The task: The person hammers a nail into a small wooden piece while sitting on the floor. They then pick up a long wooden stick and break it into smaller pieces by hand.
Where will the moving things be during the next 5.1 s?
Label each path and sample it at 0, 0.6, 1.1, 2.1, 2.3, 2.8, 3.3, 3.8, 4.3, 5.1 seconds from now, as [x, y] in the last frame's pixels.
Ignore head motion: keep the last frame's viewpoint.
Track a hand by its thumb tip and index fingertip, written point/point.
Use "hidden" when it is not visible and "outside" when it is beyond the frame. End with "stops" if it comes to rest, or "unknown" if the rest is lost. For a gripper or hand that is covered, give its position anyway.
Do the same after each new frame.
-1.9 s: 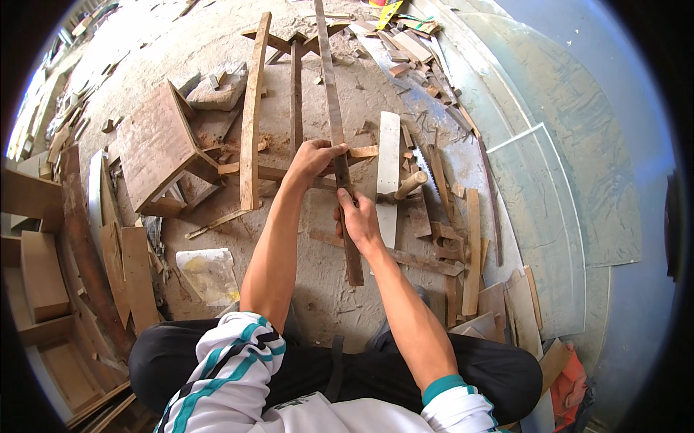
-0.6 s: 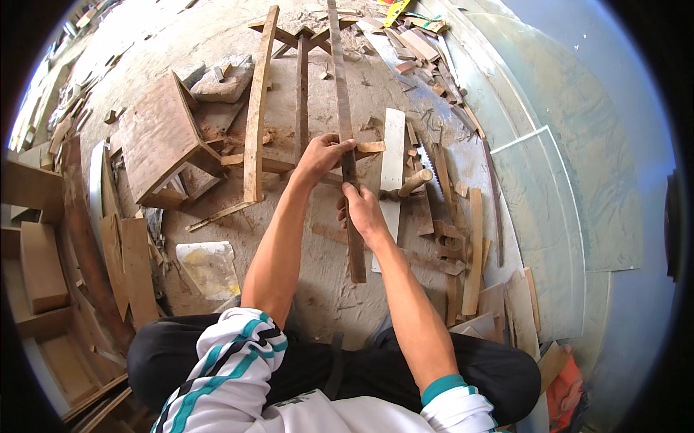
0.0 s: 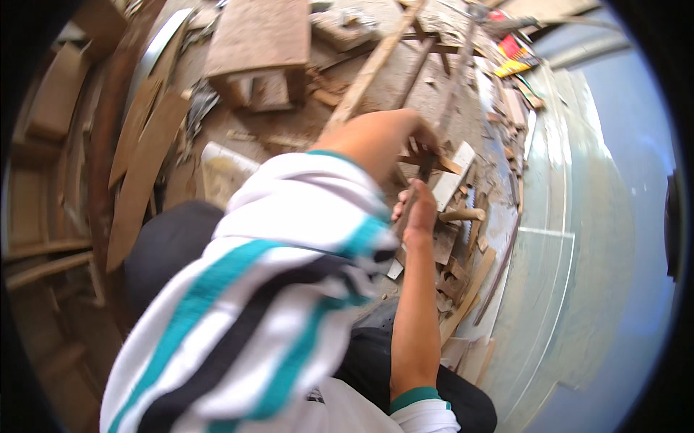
long dark wooden stick: [442, 128] [445, 124] [447, 125] [447, 126] [446, 126] [446, 128] [445, 127] [444, 126] [455, 136] [507, 209]
left hand: [443, 159]/[431, 157] [445, 159]/[431, 154] [441, 154]/[431, 154] [439, 151]/[425, 151] [439, 150]/[425, 150] [439, 149]/[426, 152] [440, 147]/[427, 150] [438, 147]/[427, 149] [439, 133]/[426, 146] [446, 144]/[425, 153]
right hand: [420, 181]/[411, 182] [424, 184]/[414, 186] [420, 181]/[411, 190] [416, 176]/[404, 179] [416, 176]/[404, 181] [414, 175]/[402, 182] [404, 174]/[400, 188] [412, 170]/[402, 183] [423, 177]/[412, 191] [455, 289]/[452, 300]

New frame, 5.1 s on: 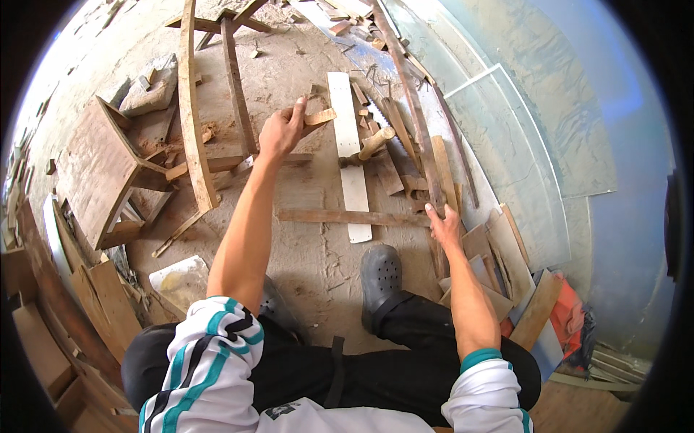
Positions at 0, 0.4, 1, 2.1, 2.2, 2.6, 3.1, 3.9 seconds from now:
long dark wooden stick: [412, 100] [392, 107] [370, 87] stops
small flat wooden piece: [373, 127] [373, 127] [366, 122] [317, 137] stops
left hand: [303, 101]/[296, 122] [294, 104]/[291, 139] [297, 111]/[296, 135] [312, 141]/[308, 132] [316, 147]/[309, 137] [320, 145]/[309, 133] [317, 146]/[311, 132] [317, 146]/[305, 136]
right hand: [427, 204]/[433, 212] [424, 203]/[438, 200] [365, 117]/[364, 112] [329, 143]/[321, 128] [329, 145]/[321, 129] [330, 141]/[327, 124] [324, 140]/[322, 126] [323, 140]/[321, 126]

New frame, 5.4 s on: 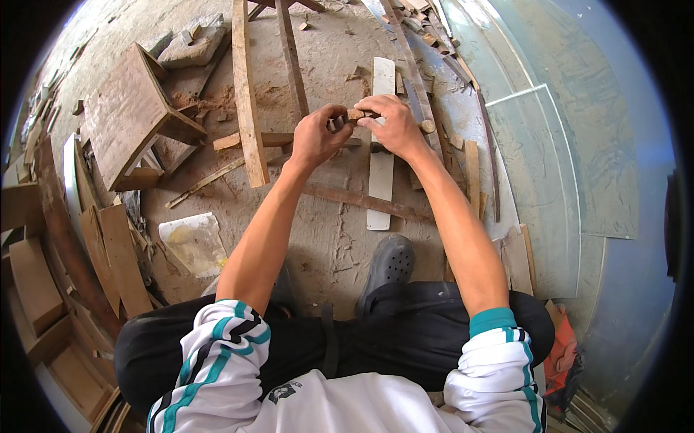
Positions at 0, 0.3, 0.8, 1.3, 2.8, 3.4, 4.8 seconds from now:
small flat wooden piece: [355, 114] [354, 113] [352, 96] [355, 76] [346, 95] hidden hidden
left hand: [352, 126]/[345, 112] [351, 126]/[343, 112] [342, 87]/[352, 99] [348, 78]/[358, 81] [334, 78]/[356, 103] [333, 89]/[347, 114] [339, 88]/[352, 109]
right hand: [363, 119]/[360, 107] [365, 118]/[360, 107] [363, 99]/[363, 93] [367, 77]/[365, 73] [350, 99]/[353, 94] [350, 105]/[356, 109] [347, 107]/[355, 108]

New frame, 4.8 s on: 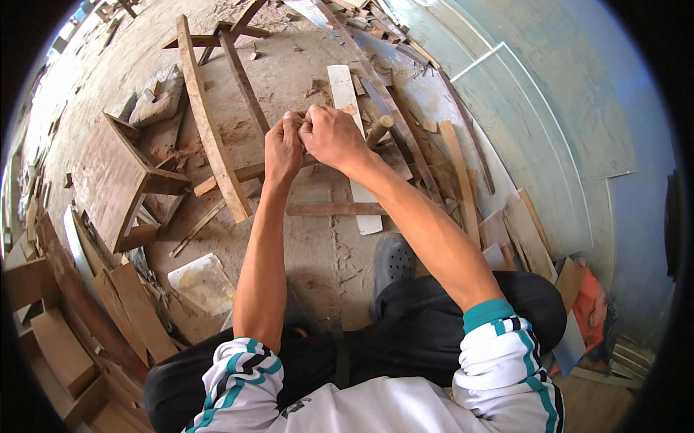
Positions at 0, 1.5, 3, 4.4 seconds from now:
small pale wooden block: [254, 55] [254, 55] [256, 61] [315, 127]
left hand: [290, 110]/[310, 124] [283, 103]/[291, 127] [305, 108]/[308, 133] [326, 180]/[320, 175]
right hand: [303, 125]/[312, 123] [372, 107]/[364, 107] [270, 59]/[255, 60] [328, 127]/[305, 96]

